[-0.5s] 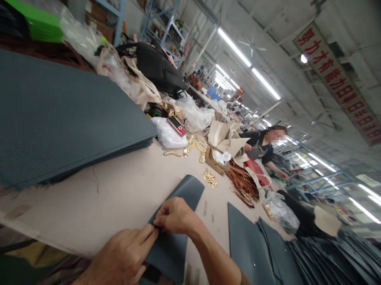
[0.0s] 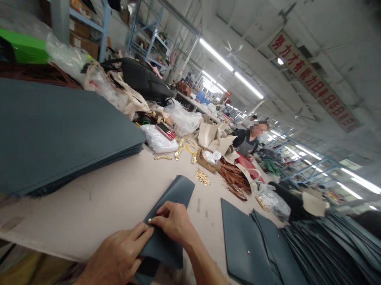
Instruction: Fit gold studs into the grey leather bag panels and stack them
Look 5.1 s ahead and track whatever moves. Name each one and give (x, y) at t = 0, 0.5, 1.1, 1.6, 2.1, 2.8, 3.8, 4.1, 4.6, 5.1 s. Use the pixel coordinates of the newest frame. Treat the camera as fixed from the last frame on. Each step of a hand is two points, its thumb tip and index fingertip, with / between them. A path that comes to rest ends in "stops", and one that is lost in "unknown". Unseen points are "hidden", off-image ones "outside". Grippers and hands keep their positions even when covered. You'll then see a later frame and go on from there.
grey leather panel: (168, 226) (223, 232) (257, 249) stops
grey leather panel: hidden hidden hidden hidden hidden (121, 177) (158, 239) (169, 242) (176, 237) (172, 244)
stack of grey leather panels: (63, 133) (63, 133) (63, 133) (63, 133) (90, 143) (84, 167) (103, 174) stops
gold stud: (149, 220) (212, 230) hidden hidden hidden hidden hidden (254, 255) stops
right hand: (157, 220)/(161, 214) (239, 229)/(235, 214) (173, 257)/(167, 245) unknown

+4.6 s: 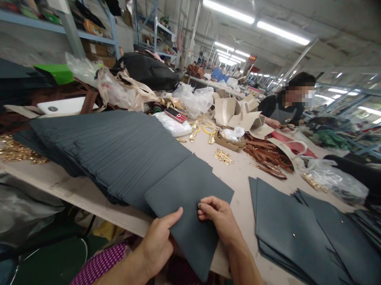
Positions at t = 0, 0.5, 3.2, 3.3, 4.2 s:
grey leather panel: (190, 210) (187, 216) hidden (216, 196) (206, 213)
left hand: (185, 210)/(190, 207) (179, 211)/(183, 204) unknown
right hand: (200, 203)/(201, 206) (199, 206)/(199, 208) (220, 162)/(220, 162) (222, 162)/(220, 161) (193, 204)/(190, 208)

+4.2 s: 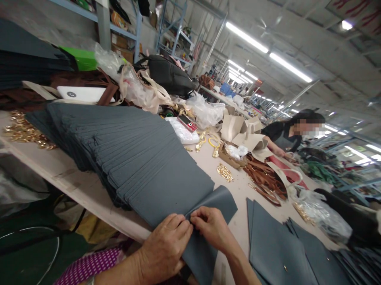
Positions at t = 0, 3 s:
grey leather panel: (207, 231) (270, 248)
left hand: (186, 252)/(194, 230) (245, 244)/(239, 230)
right hand: (194, 219)/(191, 223) (307, 275)/(309, 273)

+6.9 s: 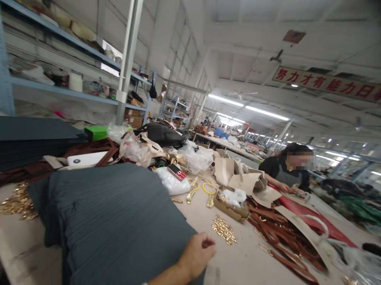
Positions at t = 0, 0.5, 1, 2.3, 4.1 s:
bunch of gold studs: (177, 200) (174, 198) (191, 199) (215, 248) hidden

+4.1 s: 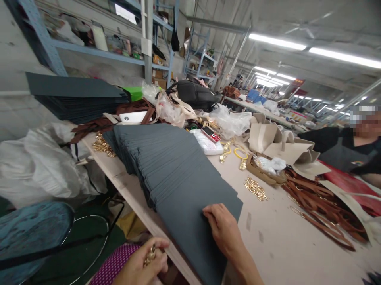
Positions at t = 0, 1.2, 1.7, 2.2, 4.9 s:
grey leather panel: (199, 228) (200, 229) (210, 224) (210, 218) hidden
gold stud: hidden (206, 238) (209, 237) (204, 229) hidden
right hand: (208, 213)/(204, 217) (205, 241)/(208, 241) (207, 241)/(212, 233) (205, 233)/(203, 230) (273, 196)/(273, 203)

